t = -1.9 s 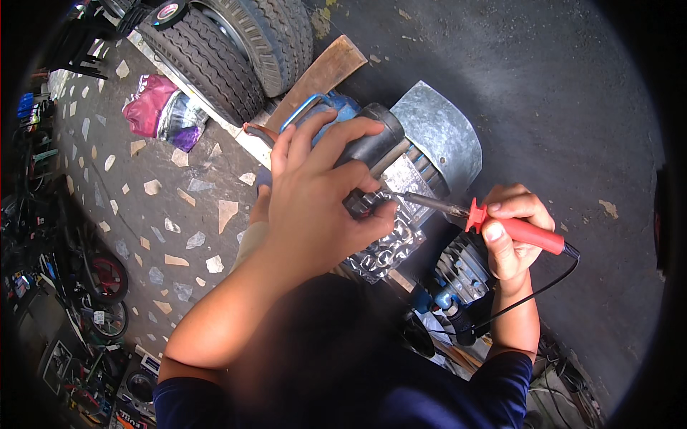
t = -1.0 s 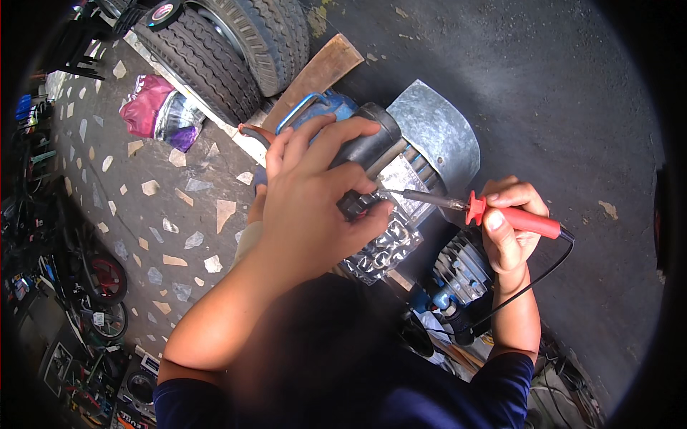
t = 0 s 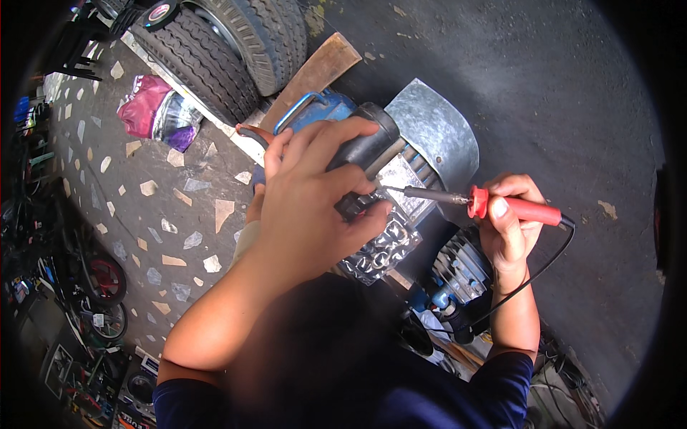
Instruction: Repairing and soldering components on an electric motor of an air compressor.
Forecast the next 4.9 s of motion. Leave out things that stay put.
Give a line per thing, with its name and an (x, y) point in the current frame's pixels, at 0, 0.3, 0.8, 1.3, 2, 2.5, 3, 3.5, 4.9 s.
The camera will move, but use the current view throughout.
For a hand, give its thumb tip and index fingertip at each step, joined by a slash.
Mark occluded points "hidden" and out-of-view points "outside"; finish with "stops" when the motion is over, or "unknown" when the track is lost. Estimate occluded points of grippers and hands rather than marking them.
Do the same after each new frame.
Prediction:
red-handled soldering iron: (479, 203) (476, 203) (502, 224) (497, 247) (498, 246) (460, 240) (460, 235) (464, 234) (469, 242)
right hand: (494, 201)/(494, 192) (491, 199)/(493, 193) (516, 229)/(519, 213) (503, 266)/(511, 244) (503, 267)/(511, 242) (455, 251)/(478, 234) (461, 243)/(476, 231) (465, 241)/(481, 231) (465, 256)/(485, 244)

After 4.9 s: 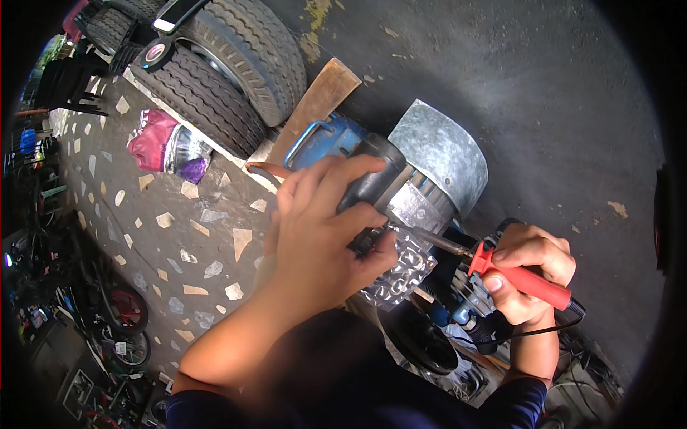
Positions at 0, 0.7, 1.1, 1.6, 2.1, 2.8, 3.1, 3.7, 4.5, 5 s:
red-handled soldering iron: (482, 261) (485, 251) (489, 250) (486, 248) (512, 292) (498, 306) (497, 305) (497, 306) (498, 312) (485, 351)
left hand: (378, 239)/(374, 225) (379, 239)/(375, 224) (378, 238)/(373, 225) (376, 238)/(374, 224) (374, 232)/(370, 220) (360, 226)/(356, 215) (355, 226)/(353, 215) (347, 219)/(351, 214) (354, 236)/(352, 223) (345, 196)/(366, 188)
right hand: (479, 274)/(497, 260) (491, 260)/(503, 246) (496, 258)/(506, 243) (496, 255)/(502, 242) (516, 303)/(527, 288) (502, 319)/(509, 305) (502, 319)/(509, 305) (501, 317)/(507, 304) (506, 330)/(508, 312) (475, 360)/(491, 354)

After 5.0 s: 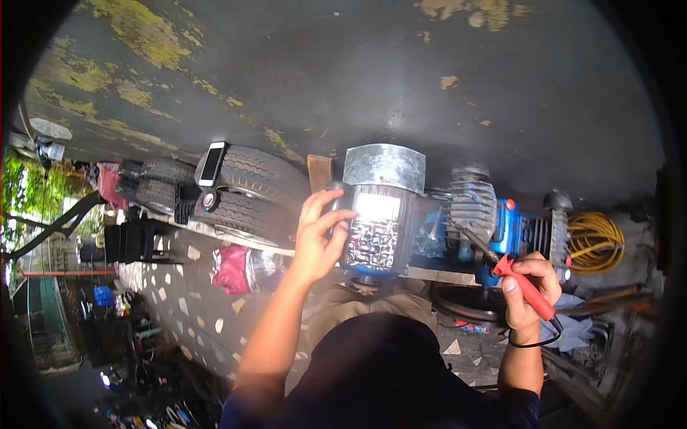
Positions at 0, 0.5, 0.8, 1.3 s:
red-handled soldering iron: (503, 267) (525, 382) (489, 371) (469, 382)
left hand: (341, 223)/(351, 212) (331, 225)/(329, 200) (387, 281)/(399, 249) (356, 345)/(350, 334)
right hand: (499, 280)/(514, 267) (502, 375)/(510, 380) (471, 392)/(478, 375) (457, 398)/(463, 384)

